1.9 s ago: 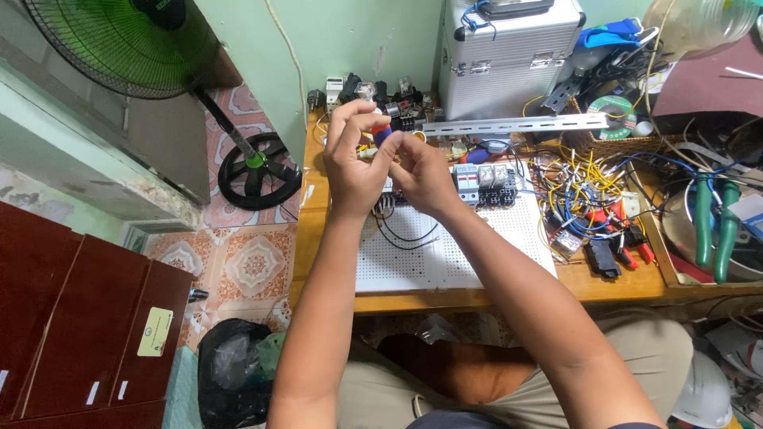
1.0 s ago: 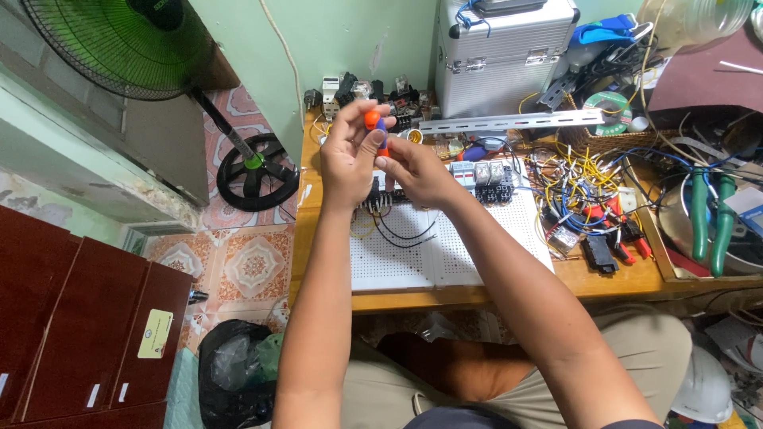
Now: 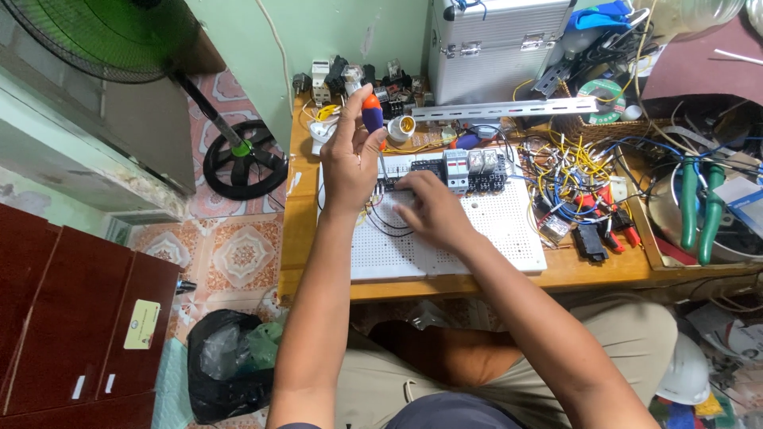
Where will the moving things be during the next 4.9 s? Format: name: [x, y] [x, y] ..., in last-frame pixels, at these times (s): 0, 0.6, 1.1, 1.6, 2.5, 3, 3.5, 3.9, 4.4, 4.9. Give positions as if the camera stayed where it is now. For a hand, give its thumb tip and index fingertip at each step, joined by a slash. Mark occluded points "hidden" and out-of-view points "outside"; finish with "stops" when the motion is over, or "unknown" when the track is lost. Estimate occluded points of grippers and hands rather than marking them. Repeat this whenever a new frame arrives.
orange and blue screwdriver: [377, 129] [363, 135] [373, 127] [360, 130] [379, 130] [368, 132] [370, 131] [369, 131] [371, 132] [368, 126]
left hand: [381, 127]/[364, 87] [365, 128]/[346, 93] [377, 125]/[365, 84] [367, 125]/[336, 92] [383, 143]/[368, 99] [392, 138]/[364, 88] [371, 127]/[364, 85] [374, 124]/[360, 86] [382, 120]/[365, 88] [392, 114]/[373, 92]
right hand: [398, 205]/[395, 185] [394, 220]/[397, 199] [395, 220]/[399, 199] [398, 217]/[398, 201] [379, 127]/[377, 105] [378, 200]/[387, 204] [381, 194]/[386, 202] [375, 221]/[384, 229] [386, 158]/[393, 134] [374, 144]/[371, 132]

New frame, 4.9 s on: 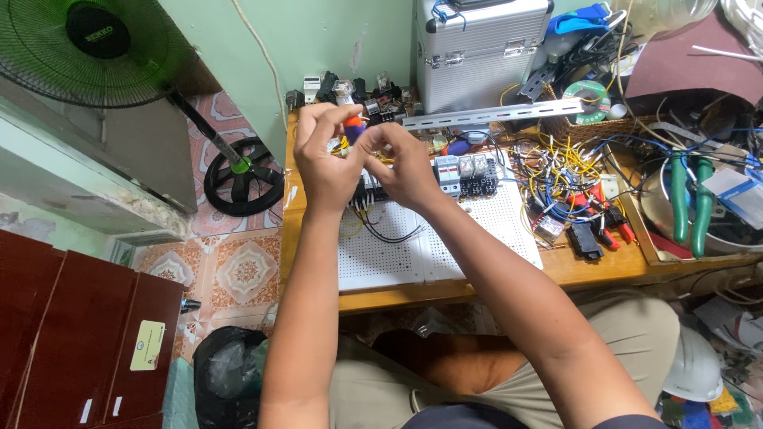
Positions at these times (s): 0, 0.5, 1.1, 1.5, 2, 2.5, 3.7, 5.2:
left hand: [378, 126]/[358, 105] [372, 120]/[356, 101] [366, 123]/[355, 102] [382, 128]/[366, 107] [370, 131]/[361, 111] [364, 123]/[354, 100] [370, 139]/[368, 111] [371, 128]/[363, 95]
right hand: [364, 155]/[360, 144] [359, 155]/[365, 145] [365, 155]/[380, 148] [369, 158]/[377, 152] [357, 162]/[353, 146] [355, 154]/[350, 145] [355, 165]/[353, 162] [369, 150]/[354, 136]

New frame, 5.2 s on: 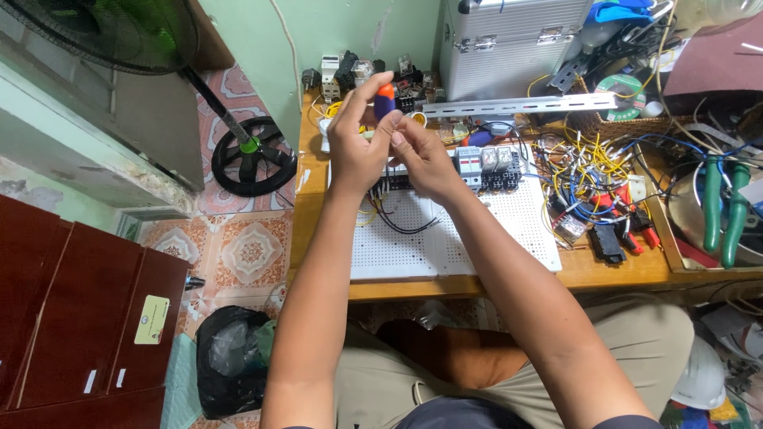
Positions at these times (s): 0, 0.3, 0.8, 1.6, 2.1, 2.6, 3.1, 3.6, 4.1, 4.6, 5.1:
orange and blue screwdriver: [385, 114] [379, 123] [369, 125] [375, 126] [386, 126] [371, 114] [381, 118] [380, 119] [375, 127] [381, 132] [386, 119]
left hand: [394, 112]/[389, 76] [401, 109]/[373, 82] [395, 114]/[371, 97] [388, 118]/[377, 83] [409, 124]/[390, 90] [380, 135]/[382, 120] [391, 134]/[381, 132] [388, 134]/[383, 129] [390, 139]/[380, 139] [388, 144]/[378, 141] [369, 210]/[364, 204]
right hand: [389, 135]/[374, 119] [376, 139]/[371, 131] [391, 177]/[393, 169] [387, 206]/[389, 210] [403, 123]/[402, 86] [362, 110]/[377, 101] [367, 114]/[377, 99] [367, 118]/[378, 100] [370, 127]/[366, 103] [368, 122]/[364, 100] [373, 117]/[371, 87]

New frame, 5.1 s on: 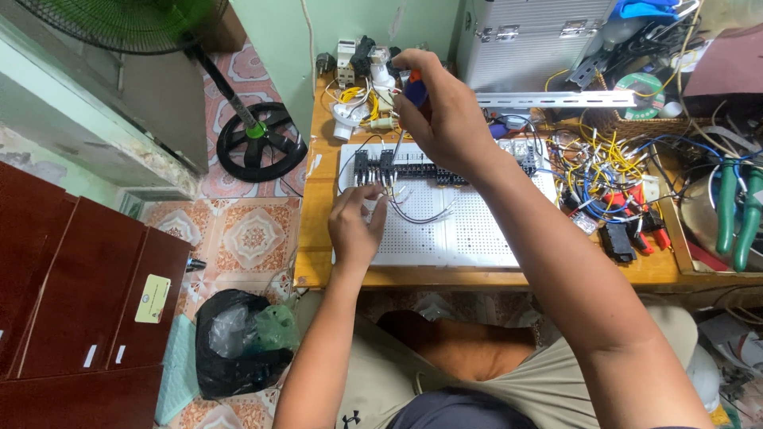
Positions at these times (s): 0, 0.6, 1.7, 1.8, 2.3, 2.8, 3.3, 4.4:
orange and blue screwdriver: [411, 102] [409, 107] [380, 117] [381, 111] [396, 111] [400, 114] [392, 112] [406, 106]
left hand: [383, 197]/[378, 191] [385, 207]/[383, 202] [380, 204]/[378, 202] [378, 204]/[378, 203] [377, 204]/[378, 207] [377, 204]/[378, 208] [399, 194]/[393, 188] [396, 186]/[389, 177]
right hand: [398, 100]/[398, 69] [395, 104]/[394, 75] [360, 121]/[375, 112] [372, 115]/[379, 105] [390, 119]/[381, 104] [374, 111]/[392, 98] [365, 117]/[379, 100] [389, 108]/[393, 97]

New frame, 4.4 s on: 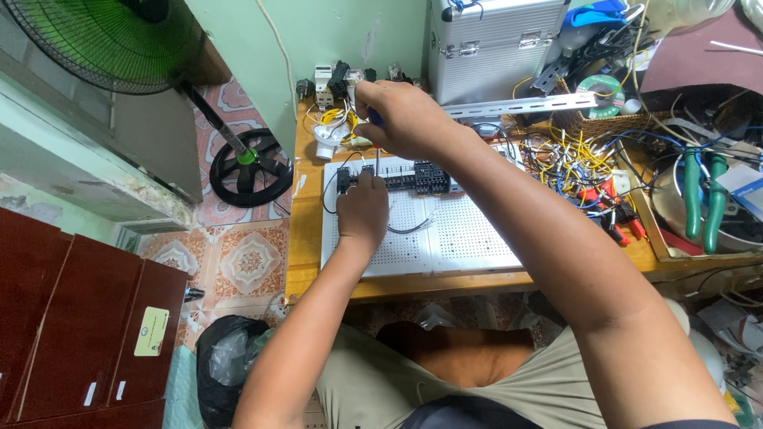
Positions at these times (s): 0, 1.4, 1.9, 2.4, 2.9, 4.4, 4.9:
orange and blue screwdriver: [376, 123] [376, 126] [375, 124] [373, 130] [371, 135] [366, 112] [361, 130]
left hand: [378, 199]/[371, 191] [374, 219]/[362, 221] [363, 214]/[350, 211] [380, 149]/[376, 152] [380, 151]/[374, 150] [384, 206]/[371, 216] [373, 211]/[367, 221]
right hand: [360, 127]/[362, 116] [373, 131]/[368, 116] [350, 137]/[365, 108] [345, 137]/[369, 109] [335, 122]/[371, 96] [358, 111]/[355, 85] [350, 135]/[346, 112]

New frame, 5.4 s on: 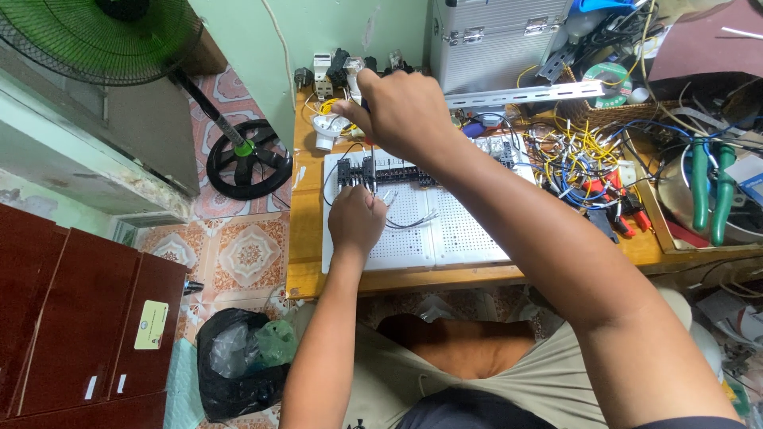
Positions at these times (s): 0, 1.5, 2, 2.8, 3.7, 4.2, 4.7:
orange and blue screwdriver: [367, 119] [363, 129] [359, 125] [361, 125] [359, 123] [355, 125] [341, 138]
left hand: [372, 205]/[367, 215] [526, 215]/[512, 225] [515, 205]/[498, 179] [379, 197]/[366, 209] [366, 199]/[365, 214] [365, 200]/[361, 217] [365, 203]/[360, 218]
right hand: [334, 105]/[377, 102] [373, 127]/[337, 116] [338, 143]/[352, 114] [365, 134]/[335, 116] [359, 124]/[352, 117] [357, 138]/[339, 109] [347, 136]/[329, 125]

